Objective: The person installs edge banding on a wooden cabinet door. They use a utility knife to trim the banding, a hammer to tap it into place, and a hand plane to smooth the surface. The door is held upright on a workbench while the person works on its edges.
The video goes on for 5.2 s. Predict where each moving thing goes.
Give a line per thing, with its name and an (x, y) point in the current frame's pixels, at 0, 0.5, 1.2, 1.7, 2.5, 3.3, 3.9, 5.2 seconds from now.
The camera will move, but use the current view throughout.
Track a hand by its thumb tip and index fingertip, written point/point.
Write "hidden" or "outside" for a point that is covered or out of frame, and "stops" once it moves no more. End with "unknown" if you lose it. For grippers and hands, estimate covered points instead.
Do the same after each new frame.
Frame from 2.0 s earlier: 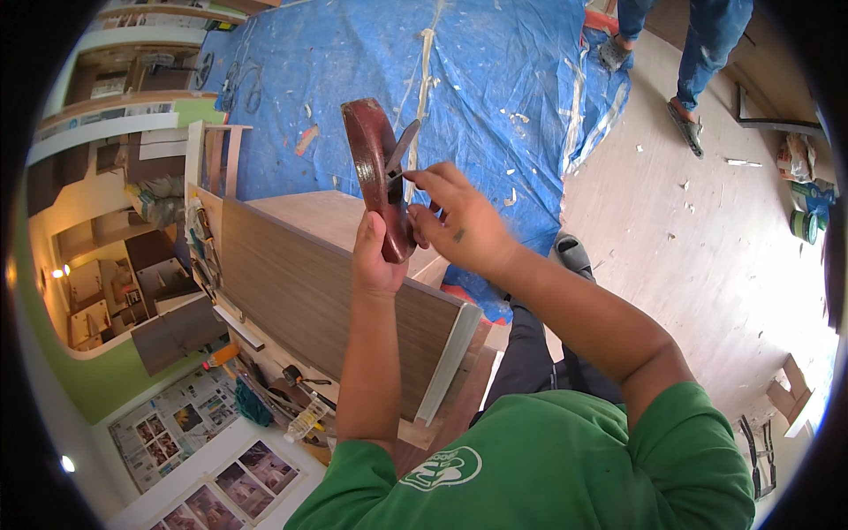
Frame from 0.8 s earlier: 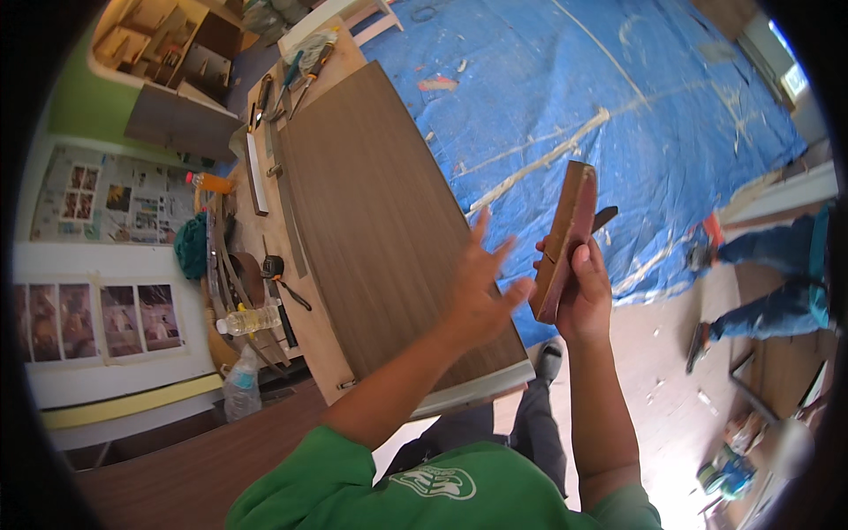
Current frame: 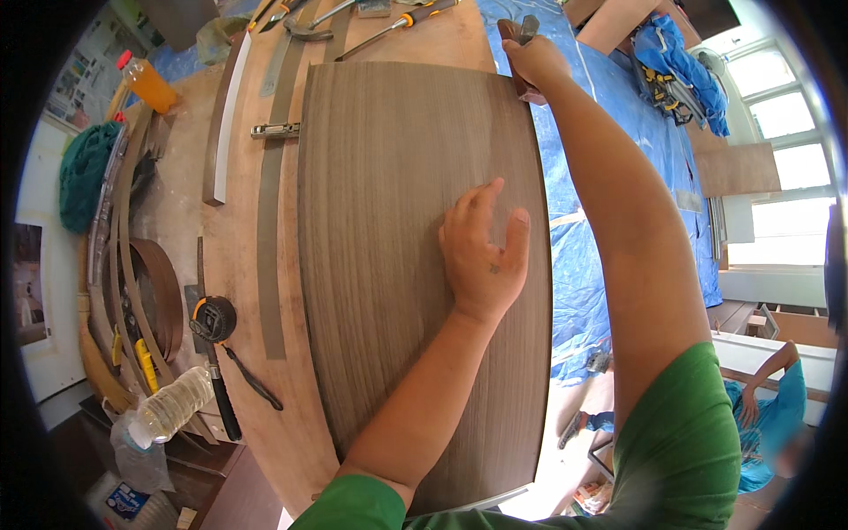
reddish-brown wooden hand plane: (521, 60) (518, 71) (542, 197) (541, 453) (526, 78) (541, 133) (550, 397) (522, 70)
left hand: (520, 214)/(498, 186) (519, 210)/(498, 182) (506, 199)/(494, 174) (500, 203)/(488, 173) (511, 211)/(498, 182) (512, 207)/(502, 180) (504, 190)/(493, 161) (512, 212)/(499, 183)
right hand: (503, 46)/(524, 51) (502, 53)/(521, 54) (532, 189)/(560, 192) (529, 457)/(556, 444) (506, 51)/(528, 60) (522, 98)/(549, 101) (531, 400)/(562, 397) (499, 41)/(521, 49)

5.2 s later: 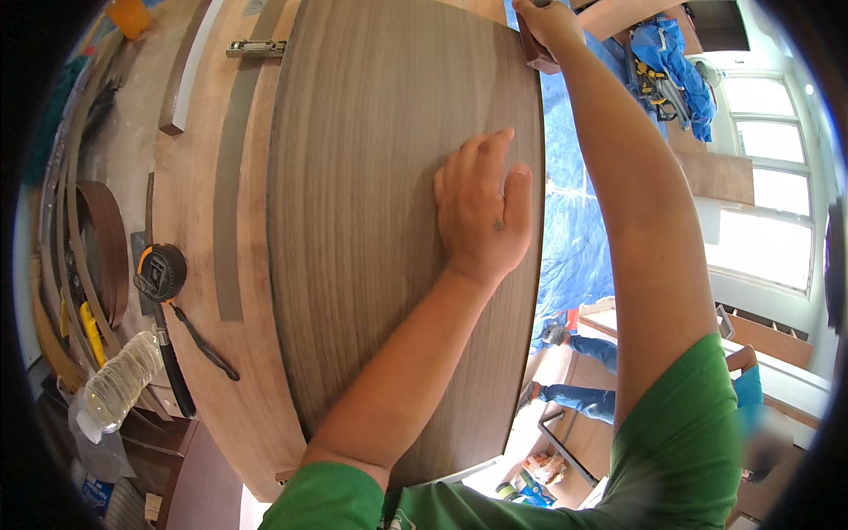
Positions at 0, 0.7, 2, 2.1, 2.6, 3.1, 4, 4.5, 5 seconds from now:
reddish-brown wooden hand plane: (534, 34) (538, 183) (533, 30) (535, 36) (545, 124) (521, 356) (538, 320) (542, 60) (531, 37)
left hand: (519, 170)/(508, 138) (515, 167)/(504, 137) (520, 174)/(509, 140) (521, 175)/(509, 140) (517, 162)/(506, 134) (511, 148)/(498, 118) (505, 129)/(491, 96) (519, 167)/(506, 136) (520, 170)/(505, 136)
right hand: (518, 1)/(537, 14) (527, 166)/(558, 172) (517, 1)/(535, 12) (522, 7)/(540, 17) (534, 86)/(553, 97) (504, 358)/(535, 351) (528, 296)/(555, 284) (526, 30)/(547, 47) (517, 4)/(533, 17)

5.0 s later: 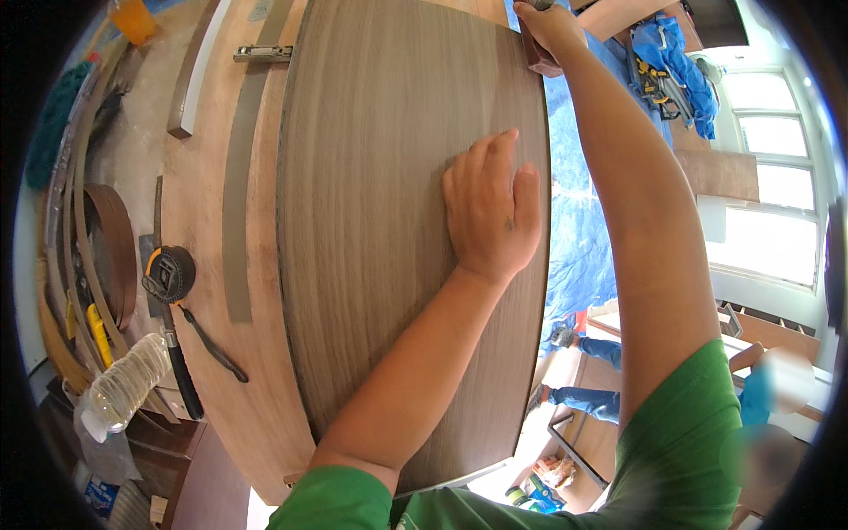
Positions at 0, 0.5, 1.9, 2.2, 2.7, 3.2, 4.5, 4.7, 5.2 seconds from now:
reddish-brown wooden hand plane: (535, 38) (546, 115) (567, 295) (550, 78) (535, 35) (556, 181) (572, 383) (570, 309) (539, 36)
left hand: (529, 170)/(513, 137) (522, 160)/(508, 131) (512, 144)/(503, 128) (531, 160)/(517, 135) (530, 164)/(516, 140) (528, 142)/(512, 124) (520, 129)/(498, 114) (507, 142)/(496, 123) (527, 160)/(513, 135)
right hand: (520, 6)/(536, 18) (535, 82)/(561, 88) (561, 287)/(577, 275) (538, 54)/(566, 65) (521, 10)/(547, 14) (545, 157)/(578, 159) (566, 383)/(586, 364) (564, 298)/(580, 284) (520, 10)/(549, 19)

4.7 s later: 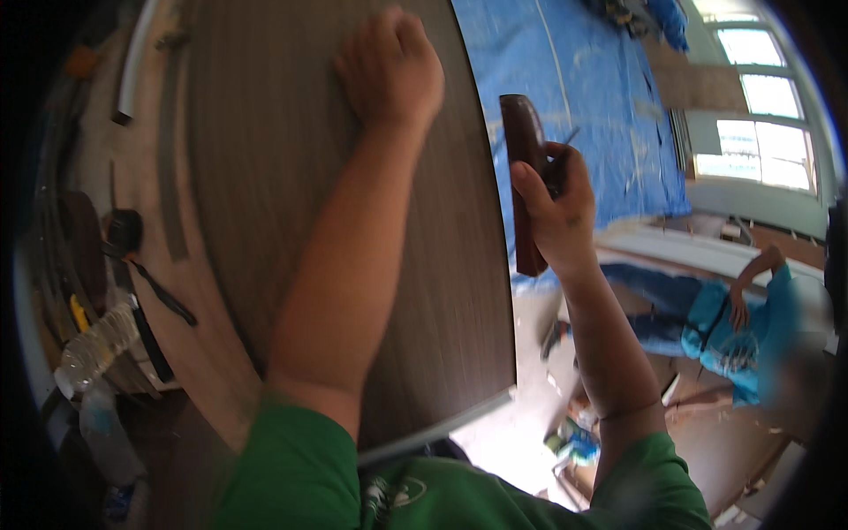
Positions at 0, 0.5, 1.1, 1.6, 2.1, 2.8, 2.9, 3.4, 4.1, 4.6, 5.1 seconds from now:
reddish-brown wooden hand plane: (529, 182) outside outside (509, 248) (533, 219) outside outside (462, 31) (515, 362) (580, 357) (601, 264)
left hand: (400, 23)/(390, 15) (420, 29)/(405, 17) (421, 25)/(409, 16) (414, 14)/(401, 11) (409, 21)/(399, 15) (420, 30)/(409, 19) (418, 29)/(407, 18) (418, 24)/(407, 17) outside/(383, 0) (473, 21)/outside (595, 302)/(576, 259)
right hand: (513, 165)/(536, 154) outside outside (491, 250)/(527, 231) (519, 210)/(545, 196) outside outside (442, 13)/(484, 12) (500, 378)/(532, 349) (616, 350)/(575, 327) (605, 289)/(595, 259)

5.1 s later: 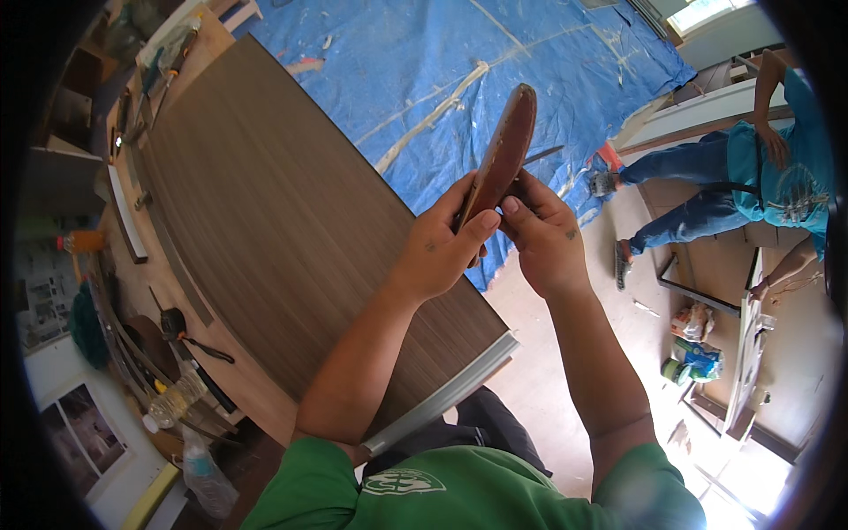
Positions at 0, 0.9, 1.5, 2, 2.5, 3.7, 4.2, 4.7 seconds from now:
reddish-brown wooden hand plane: (501, 166) (464, 151) (462, 152) (493, 164) (491, 163) (543, 186) (544, 184) (645, 288)
clump of dark shavings: hidden hidden (536, 182) (536, 210) hidden hidden hidden hidden
left hand: (497, 208)/(487, 176) (435, 188)/(464, 170) (434, 172)/(462, 151) (476, 193)/(484, 188) (466, 190)/(488, 172) (518, 217)/(531, 193) (530, 222)/(527, 189) (597, 392)/(619, 335)
right hand: (514, 189)/(499, 165) (465, 212)/(480, 169) (558, 181)/(546, 181) (551, 194)/(545, 198) (530, 230)/(538, 182) (536, 244)/(538, 236) (549, 239)/(555, 210) (646, 310)/(621, 272)

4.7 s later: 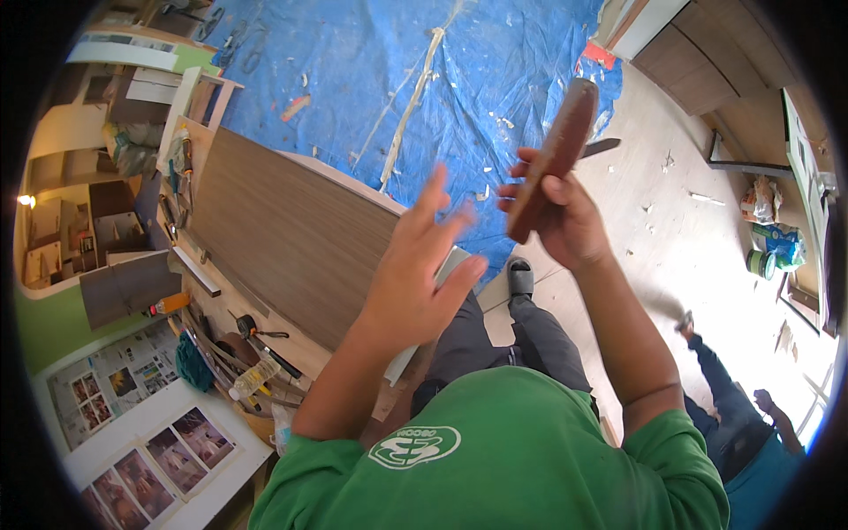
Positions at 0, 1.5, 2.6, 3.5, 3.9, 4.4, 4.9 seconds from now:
reddish-brown wooden hand plane: (554, 159) (570, 197) (224, 116) (278, 137) (425, 207) (290, 115) (221, 109)
left hand: (477, 274)/(475, 212) (249, 204)/(258, 197) (245, 166)/(245, 164) (235, 174)/(234, 164) stops
right hand: (553, 180)/(528, 155) (572, 190)/(567, 207) (214, 127)/(230, 110) (272, 150)/(291, 123) (426, 229)/(438, 207) (280, 120)/(298, 114) (206, 115)/(213, 98)

